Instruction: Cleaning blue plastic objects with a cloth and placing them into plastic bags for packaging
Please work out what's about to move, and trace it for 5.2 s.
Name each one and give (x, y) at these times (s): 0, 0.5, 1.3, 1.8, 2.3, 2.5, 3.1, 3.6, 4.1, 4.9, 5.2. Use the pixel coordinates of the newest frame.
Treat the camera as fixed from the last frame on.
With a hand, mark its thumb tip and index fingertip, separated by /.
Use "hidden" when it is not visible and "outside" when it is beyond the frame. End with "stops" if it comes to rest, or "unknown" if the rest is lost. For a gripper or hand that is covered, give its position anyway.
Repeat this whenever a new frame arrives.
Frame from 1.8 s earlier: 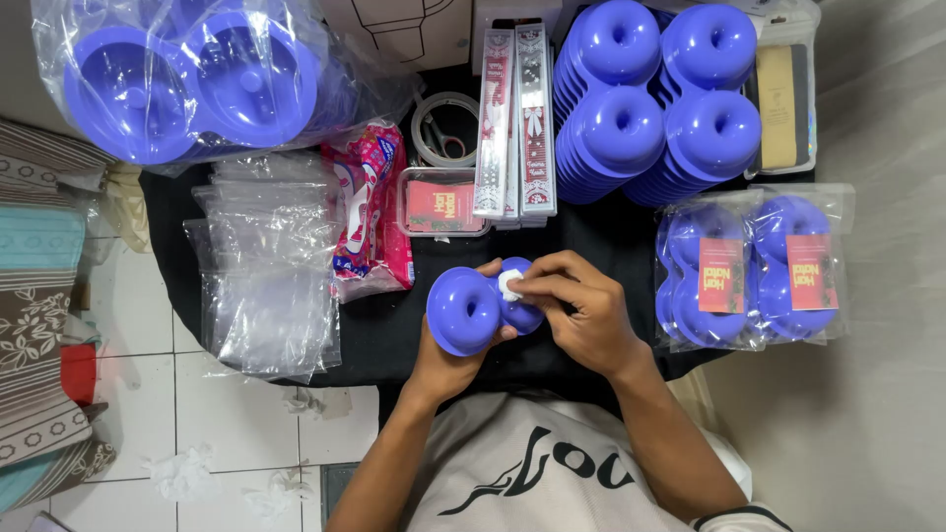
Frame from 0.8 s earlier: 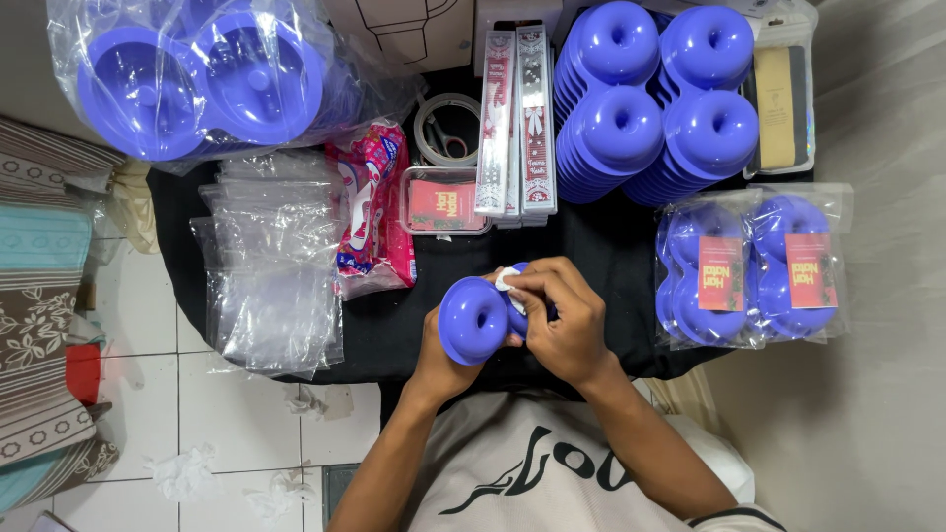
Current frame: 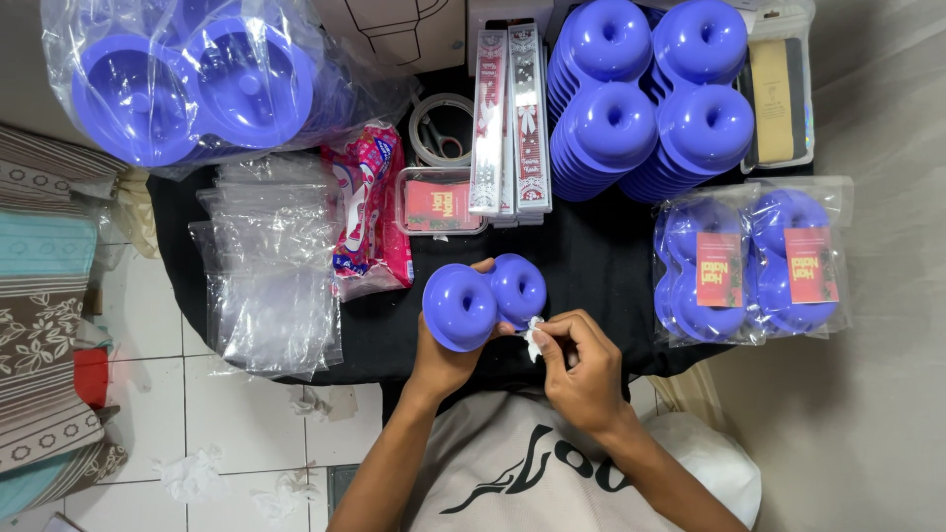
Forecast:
blue double donut mold: (489, 300) (485, 305) (493, 313) (518, 353) (522, 370) (519, 378) (505, 347) (515, 345) (514, 326) (514, 332) (520, 340)
crumpled white wipe: (534, 337) (505, 311) (529, 317) (515, 333) (547, 309) (546, 309) (530, 343) (542, 374) (522, 336) (523, 309) (537, 289)
left hand: (522, 324)/(493, 273) (515, 329)/(491, 272) (490, 315)/(495, 276) (518, 357)/(513, 286) (533, 402)/(531, 305) (529, 406)/(539, 326) (498, 349)/(507, 318) (506, 348)/(525, 298) (498, 324)/(502, 274) (512, 329)/(523, 304) (519, 343)/(531, 340)
right hand: (537, 329)/(538, 333) (507, 309)/(502, 296) (538, 326)/(536, 324) (521, 334)/(515, 324) (547, 299)/(535, 294) (547, 298)/(536, 298) (530, 333)/(522, 338) (547, 361)/(536, 368) (537, 315)/(521, 331) (521, 317)/(524, 292) (538, 292)/(546, 293)

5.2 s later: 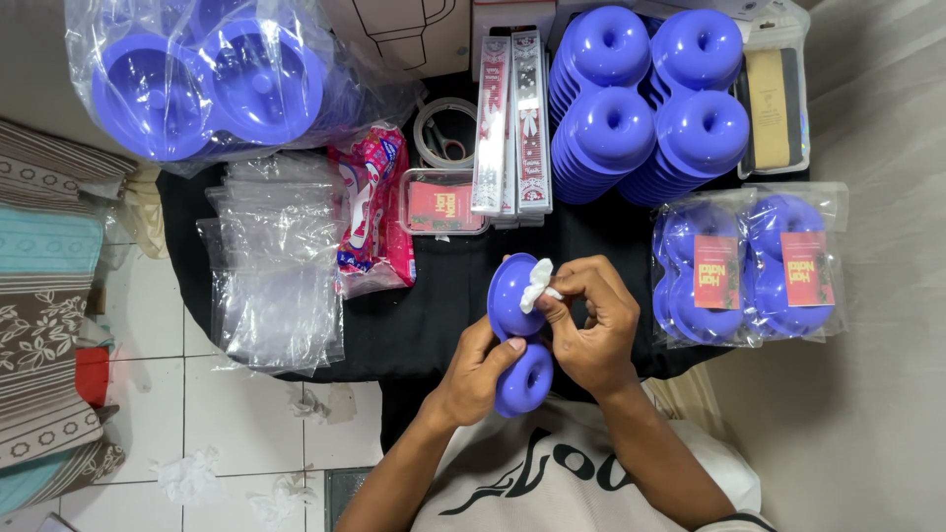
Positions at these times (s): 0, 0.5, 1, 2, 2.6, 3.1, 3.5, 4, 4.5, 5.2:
blue double donut mold: (520, 337) (507, 335) (513, 343) (515, 328) (521, 326) (520, 321) (516, 334) (514, 336) (505, 323) (520, 330)
crumpled white wipe: (538, 285) (556, 278) (525, 281) (543, 293) (548, 305) (573, 295) (515, 317) (560, 293) (582, 303) (578, 299)
left hand: (519, 339)/(531, 337) (519, 338)/(539, 329) (521, 346)/(532, 344) (522, 328)/(531, 321) (520, 332)/(536, 314) (518, 329)/(540, 296) (514, 330)/(532, 321) (509, 337)/(521, 332) (491, 312)/(522, 298) (484, 301)/(543, 314)
right hand: (539, 288)/(547, 290) (569, 273)/(560, 265) (532, 282)/(521, 276) (540, 303)/(523, 296) (536, 298)/(536, 294) (573, 293)/(562, 297) (509, 324)/(506, 315) (548, 287)/(554, 293) (584, 299)/(574, 299) (571, 293)/(575, 287)

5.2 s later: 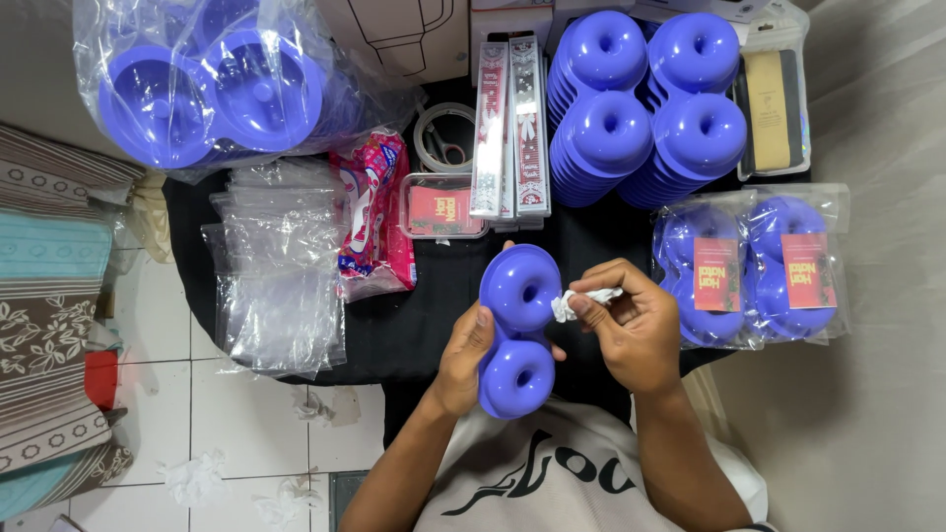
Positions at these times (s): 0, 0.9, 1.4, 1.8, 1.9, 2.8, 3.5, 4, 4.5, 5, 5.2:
blue double donut mold: (519, 332) (521, 335) (535, 343) (537, 342) (537, 340) (526, 354) (508, 317) (488, 314) (497, 314) (459, 298) (458, 300)
crumpled white wipe: (578, 301) (590, 286) (573, 270) (556, 301) (545, 320) (561, 295) (549, 321) (537, 336) (540, 322) (536, 341) (534, 363)
left hand: (483, 304)/(541, 316) (490, 320)/(519, 257) (528, 345)/(531, 272) (543, 336)/(536, 263) (543, 334)/(535, 259) (511, 332)/(562, 323) (462, 286)/(513, 293) (444, 293)/(497, 274) (443, 288)/(487, 278) (399, 294)/(469, 267) (397, 305)/(474, 270)
right hand: (571, 295)/(574, 289) (597, 279)/(587, 259) (572, 281)/(570, 273) (549, 317)/(545, 314) (538, 328)/(532, 330) (563, 276)/(551, 276) (541, 311)/(543, 309) (529, 327)/(516, 319) (538, 316)/(534, 304) (526, 339)/(522, 329) (520, 359)/(526, 362)

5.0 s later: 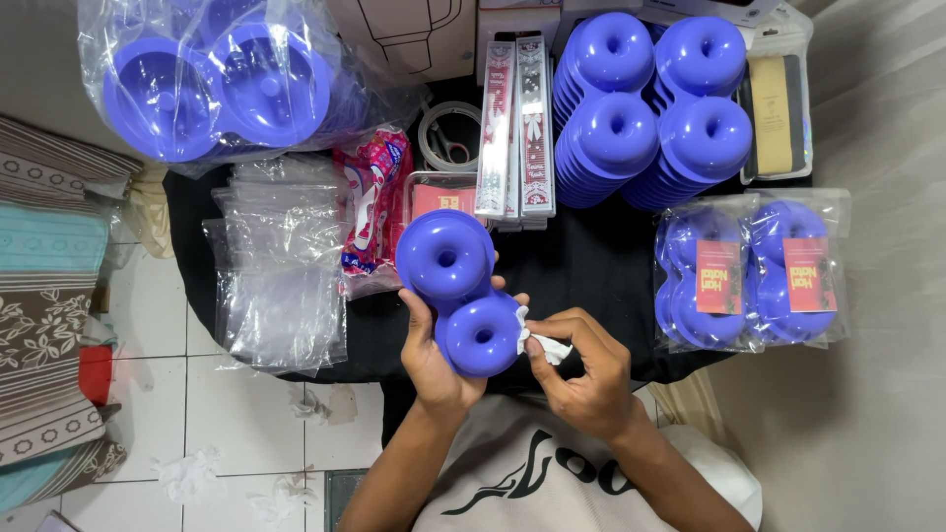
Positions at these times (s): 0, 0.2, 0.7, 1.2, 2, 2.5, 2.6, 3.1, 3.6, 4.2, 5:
blue double donut mold: (463, 296) (462, 298) (477, 298) (506, 314) (521, 319) (530, 332) (529, 333) (500, 323) (500, 315) (515, 305) (523, 324)
crumpled white wipe: (540, 340) (537, 361) (499, 401) (505, 357) (519, 328) (552, 306) (559, 299) (558, 299) (561, 294) (544, 311) (602, 257)
left hand: (403, 291)/(473, 265) (401, 302)/(478, 268) (430, 312)/(494, 288) (443, 334)/(490, 259) (490, 313)/(538, 317) (511, 325)/(550, 298) (508, 330)/(546, 298) (458, 306)/(525, 312) (461, 288)/(517, 280) (479, 277)/(517, 261) (499, 291)/(549, 313)
right hand: (529, 337)/(525, 328) (523, 358)/(529, 360) (478, 393)/(484, 384) (496, 346)/(495, 337) (516, 318)/(508, 317) (546, 293)/(553, 283) (552, 286)/(557, 277) (552, 295)/(553, 283) (548, 293)/(545, 265) (528, 305)/(532, 300) (593, 244)/(597, 234)

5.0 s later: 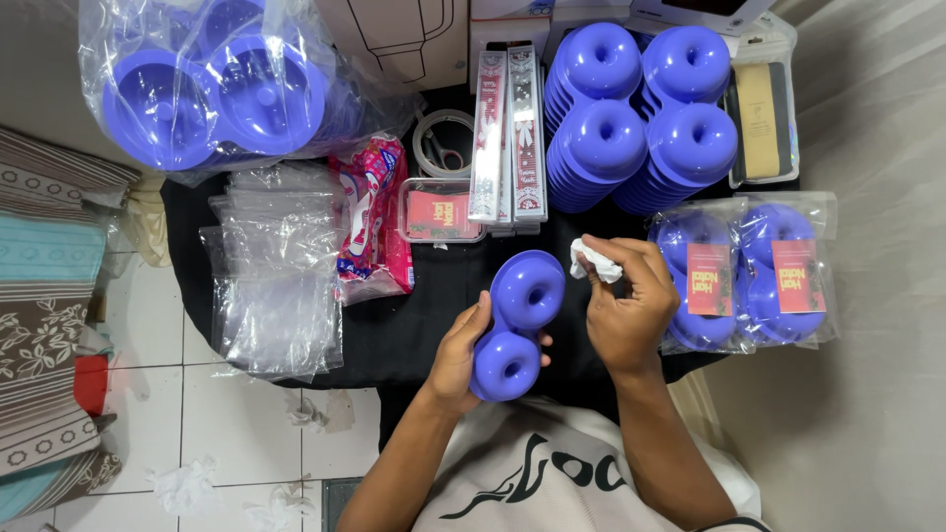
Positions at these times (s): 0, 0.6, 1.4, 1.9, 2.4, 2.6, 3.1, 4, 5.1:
blue double donut mold: (516, 328) (508, 321) (512, 323) (516, 321) (519, 315) (510, 305) (517, 299) (491, 306) (472, 305)
crumpled white wipe: (593, 262) (556, 349) (536, 299) (516, 298) (548, 313) (575, 298) (520, 339) (570, 318) (517, 319)
left hand: (491, 295)/(541, 317) (477, 284)/(515, 292) (480, 294)/(516, 282) (483, 288)/(523, 272) (475, 282)/(514, 243) (453, 282)/(507, 251) (448, 282)/(510, 223) (442, 270)/(490, 239) (421, 285)/(487, 251)
right hand: (584, 248)/(587, 238) (538, 342)/(533, 332) (525, 309)/(525, 300) (512, 309)/(511, 304) (549, 307)/(538, 308) (581, 290)/(566, 289) (512, 331)/(505, 315) (570, 320)/(570, 311) (519, 342)/(500, 335)

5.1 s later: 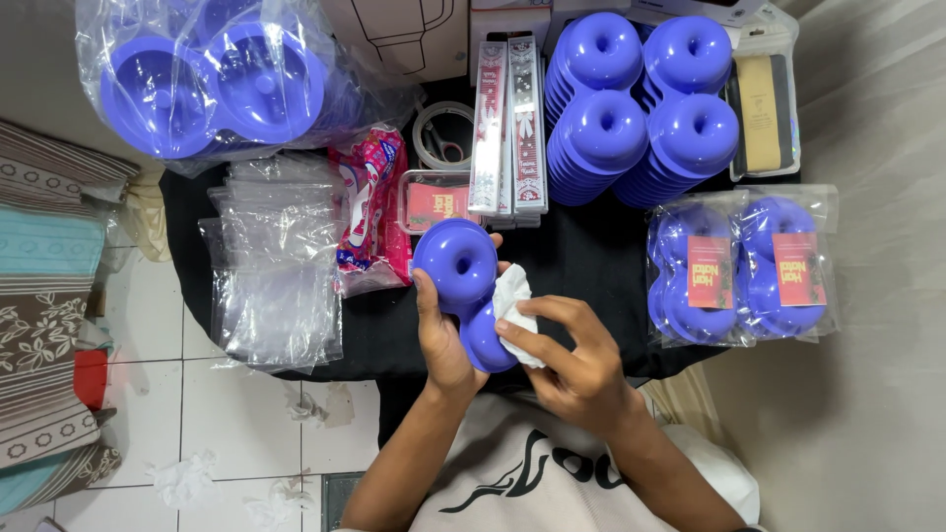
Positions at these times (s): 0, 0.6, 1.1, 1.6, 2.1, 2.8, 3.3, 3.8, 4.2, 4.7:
blue double donut mold: (471, 299) (458, 300) (485, 293) (522, 318) (512, 300) (494, 303) (490, 314) (516, 279) (508, 290) (526, 316)
crumpled white wipe: (516, 312) (529, 331) (511, 337) (567, 285) (586, 338) (563, 298) (558, 311) (580, 300) (554, 320) (550, 335)
left hand: (420, 278)/(486, 245) (395, 316)/(459, 254) (443, 325)/(473, 235) (494, 336)/(533, 262) (555, 343)/(502, 242) (568, 317)/(525, 251) (554, 337)/(549, 292) (494, 330)/(408, 261) (486, 308)/(460, 248) (509, 328)/(492, 257)
right hand: (517, 335)/(499, 327) (527, 346)/(518, 327) (521, 343)/(508, 328) (563, 280)/(552, 276) (596, 325)/(579, 312) (576, 297)/(579, 277) (562, 298)/(565, 295) (589, 287)/(589, 288) (562, 306)/(565, 306) (550, 313)/(556, 320)

